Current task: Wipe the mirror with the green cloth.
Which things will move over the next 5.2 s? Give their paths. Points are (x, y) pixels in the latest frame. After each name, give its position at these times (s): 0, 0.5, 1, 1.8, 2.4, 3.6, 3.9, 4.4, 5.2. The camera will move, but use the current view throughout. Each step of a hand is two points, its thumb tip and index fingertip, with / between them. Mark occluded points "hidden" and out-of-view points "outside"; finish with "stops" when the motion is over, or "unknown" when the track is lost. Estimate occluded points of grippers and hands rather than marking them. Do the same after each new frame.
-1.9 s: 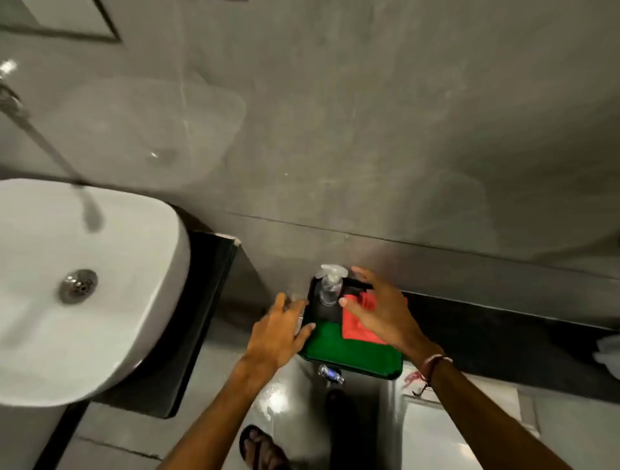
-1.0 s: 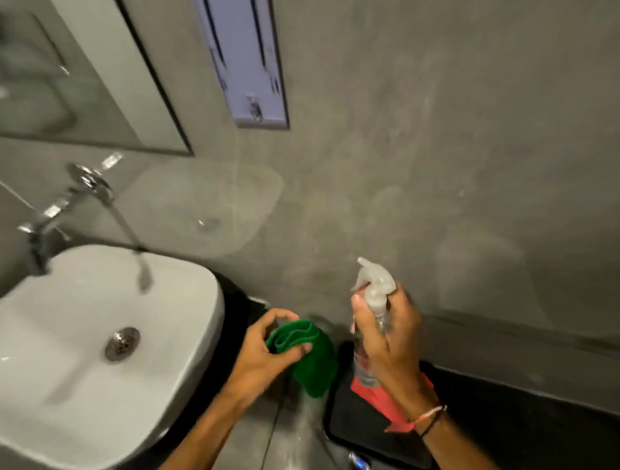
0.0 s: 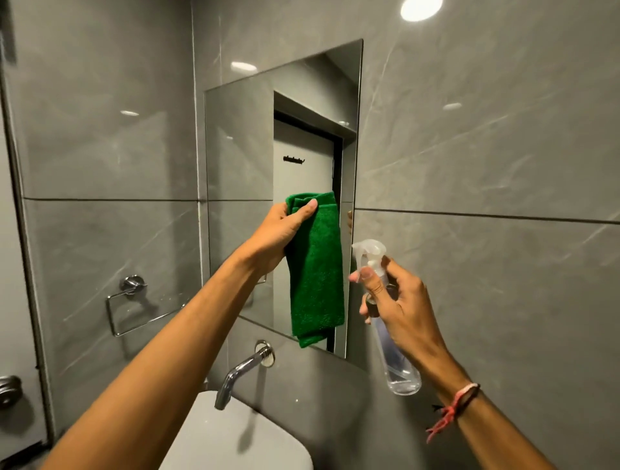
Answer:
green cloth: (316, 267) (334, 314) (357, 432) (342, 449) (343, 264) (337, 83) (245, 105) (228, 280) (335, 106)
clear spray bottle: (387, 320) (403, 447) outside outside hidden hidden hidden hidden hidden
left hand: (316, 203)/(323, 210) (333, 249)/(340, 253) (355, 370)/(362, 372) (340, 395)/(344, 394) (302, 186)/(325, 191) (338, 81)/(337, 44) (235, 86)/(221, 75) (221, 271)/(210, 276) (346, 107)/(333, 75)
right hand: (364, 269)/(354, 273) (377, 388)/(370, 393) outside outside (349, 204)/(335, 205) (381, 102)/(380, 65) (369, 99)/(375, 57) (364, 95)/(373, 54) (388, 94)/(396, 54)

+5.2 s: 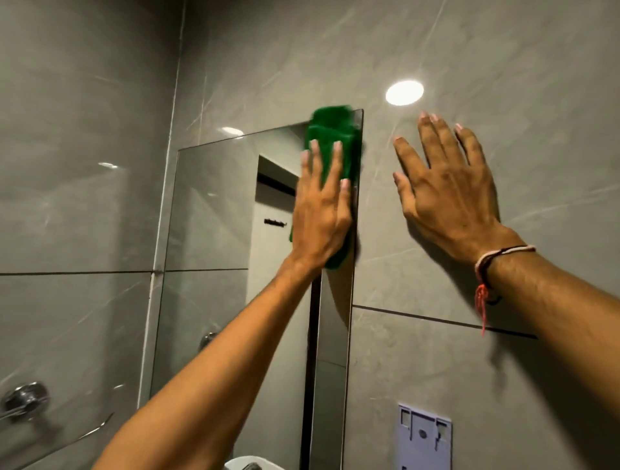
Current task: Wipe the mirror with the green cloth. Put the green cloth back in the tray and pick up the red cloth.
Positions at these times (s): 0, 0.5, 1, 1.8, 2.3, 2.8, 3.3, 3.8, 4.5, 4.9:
green cloth: (331, 179) hidden hidden outside (372, 380) outside outside hidden hidden hidden

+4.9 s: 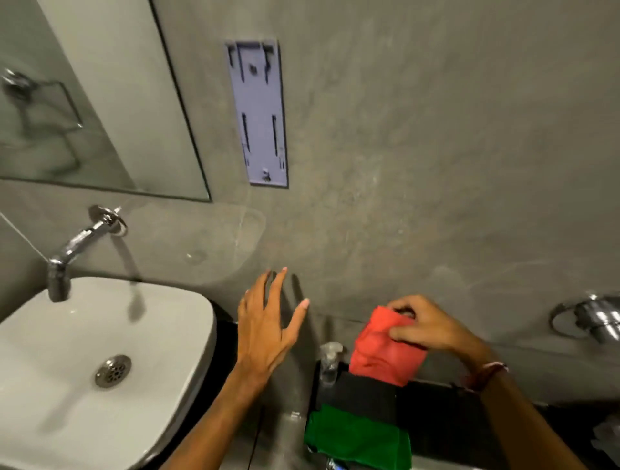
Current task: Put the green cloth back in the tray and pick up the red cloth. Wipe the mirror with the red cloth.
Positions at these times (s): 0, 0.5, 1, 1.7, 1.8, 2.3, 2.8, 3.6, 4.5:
red cloth: (387, 347) (170, 119) hidden outside outside outside outside outside (100, 2)
left hand: (304, 303)/(284, 271) (109, 35)/(208, 47) unknown
right hand: (396, 337)/(385, 324) (169, 55)/outside unknown

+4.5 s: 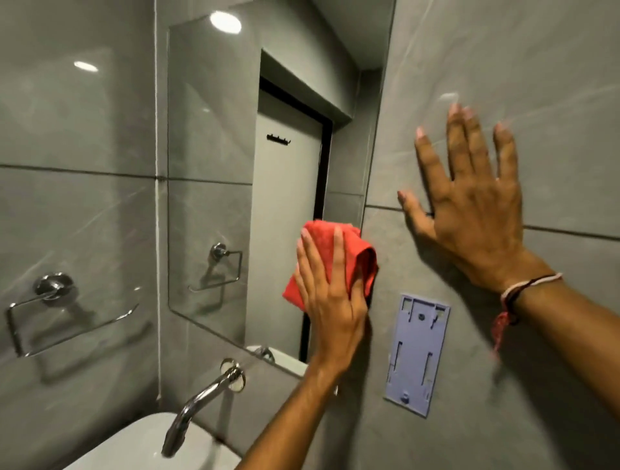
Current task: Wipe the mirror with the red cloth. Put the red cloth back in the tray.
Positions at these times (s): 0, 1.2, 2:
red cloth: (331, 264) (429, 246) outside
left hand: (364, 267)/(338, 230) (450, 278)/(414, 217) outside
right hand: (406, 187)/(431, 122) (441, 230)/(435, 233) outside

